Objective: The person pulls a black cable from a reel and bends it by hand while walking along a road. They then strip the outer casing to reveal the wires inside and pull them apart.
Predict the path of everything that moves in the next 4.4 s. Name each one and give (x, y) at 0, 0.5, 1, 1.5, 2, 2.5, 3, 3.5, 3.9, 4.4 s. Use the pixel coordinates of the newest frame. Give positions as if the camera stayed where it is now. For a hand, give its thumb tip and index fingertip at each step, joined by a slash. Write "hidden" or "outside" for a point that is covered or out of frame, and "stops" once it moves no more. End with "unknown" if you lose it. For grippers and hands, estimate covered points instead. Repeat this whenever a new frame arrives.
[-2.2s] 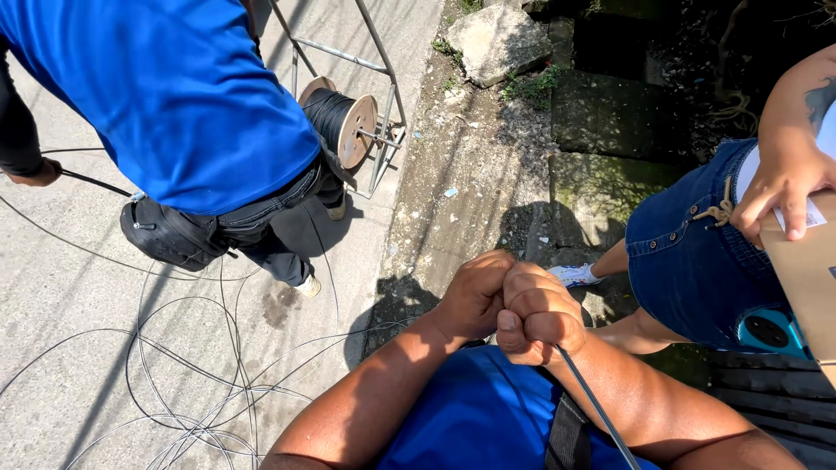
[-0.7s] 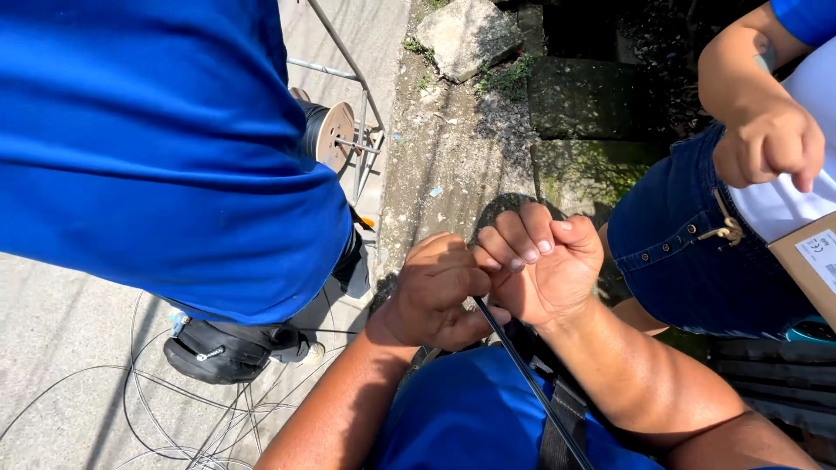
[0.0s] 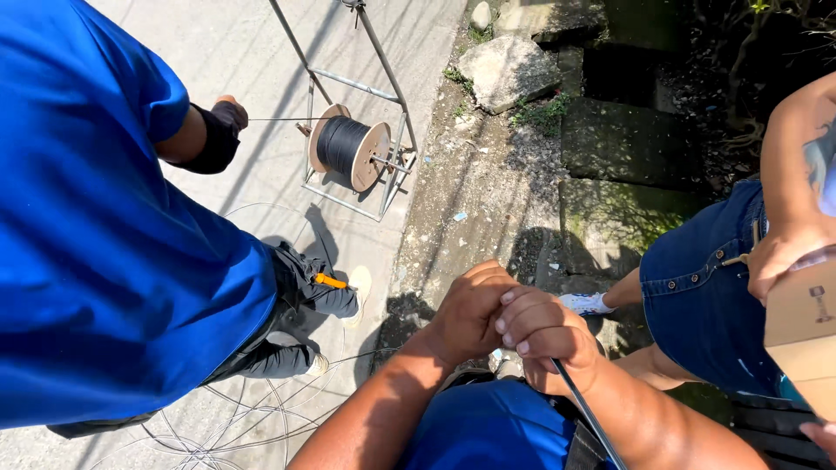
black cable: (583, 406) (580, 400) (581, 408) (566, 395) (563, 392) (565, 389) (568, 387) (565, 380) (559, 371) (557, 365)
left hand: (521, 311)/(521, 297) (510, 310)/(516, 300) (511, 310)/(514, 309) (500, 301)/(511, 300) (486, 294)/(504, 289) (490, 292)/(511, 288) (497, 295)/(513, 288) (493, 288)/(514, 287) (489, 288)/(500, 286) (488, 282)/(499, 280)
right hand: (527, 361)/(528, 350) (516, 348)/(516, 340) (505, 344)/(511, 335) (491, 307)/(486, 309) (483, 299)/(482, 305) (487, 302)/(485, 305) (489, 301)/(488, 304) (495, 302)/(489, 299) (489, 298)/(482, 293) (486, 289)/(479, 286)

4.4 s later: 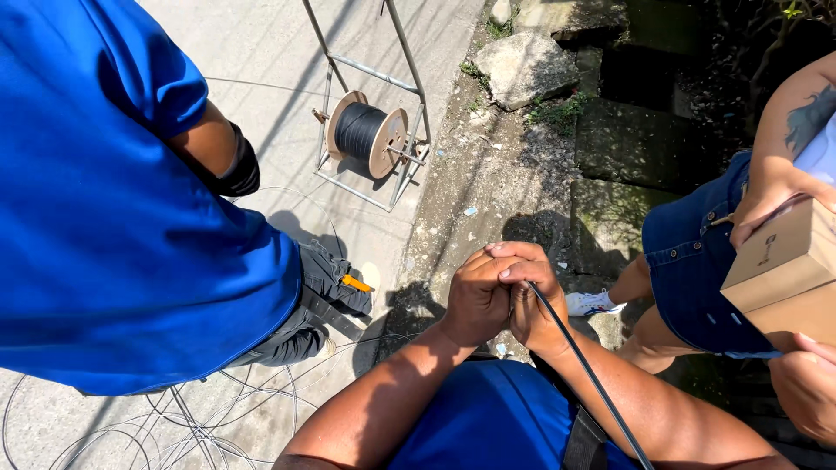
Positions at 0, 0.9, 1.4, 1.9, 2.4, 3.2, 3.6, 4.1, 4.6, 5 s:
black cable: (580, 355) (580, 358) (580, 363) (580, 367) (580, 367) (579, 367) (579, 367) (584, 364) (606, 337) (599, 331)
right hand: (512, 278)/(504, 274) (516, 282)/(507, 276) (513, 289)/(505, 282) (514, 294)/(506, 285) (512, 292)/(504, 284) (511, 287)/(504, 283) (512, 288)/(505, 282) (515, 291)/(505, 283) (527, 287)/(522, 276) (514, 283)/(512, 271)

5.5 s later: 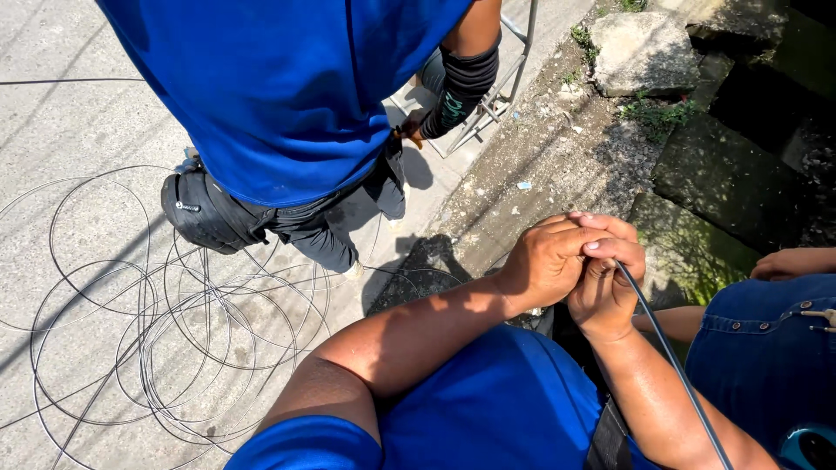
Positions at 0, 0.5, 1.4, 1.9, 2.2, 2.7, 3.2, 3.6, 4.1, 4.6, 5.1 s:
black cable: (661, 337) (660, 338) (678, 332) (672, 319) (669, 327) (656, 334) (644, 334) (637, 331) (637, 326) (638, 328) (631, 312)

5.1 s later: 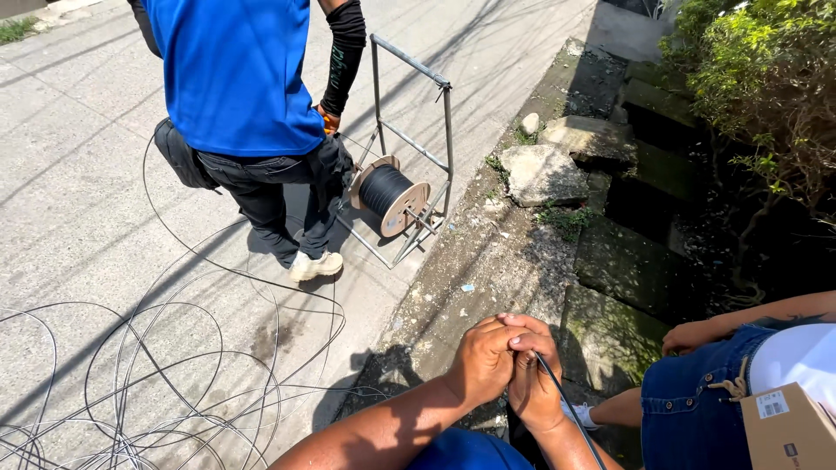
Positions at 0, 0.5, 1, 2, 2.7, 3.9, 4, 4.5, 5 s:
black cable: (567, 401) (562, 393) (567, 399) (570, 406) (571, 413) (570, 416) stops

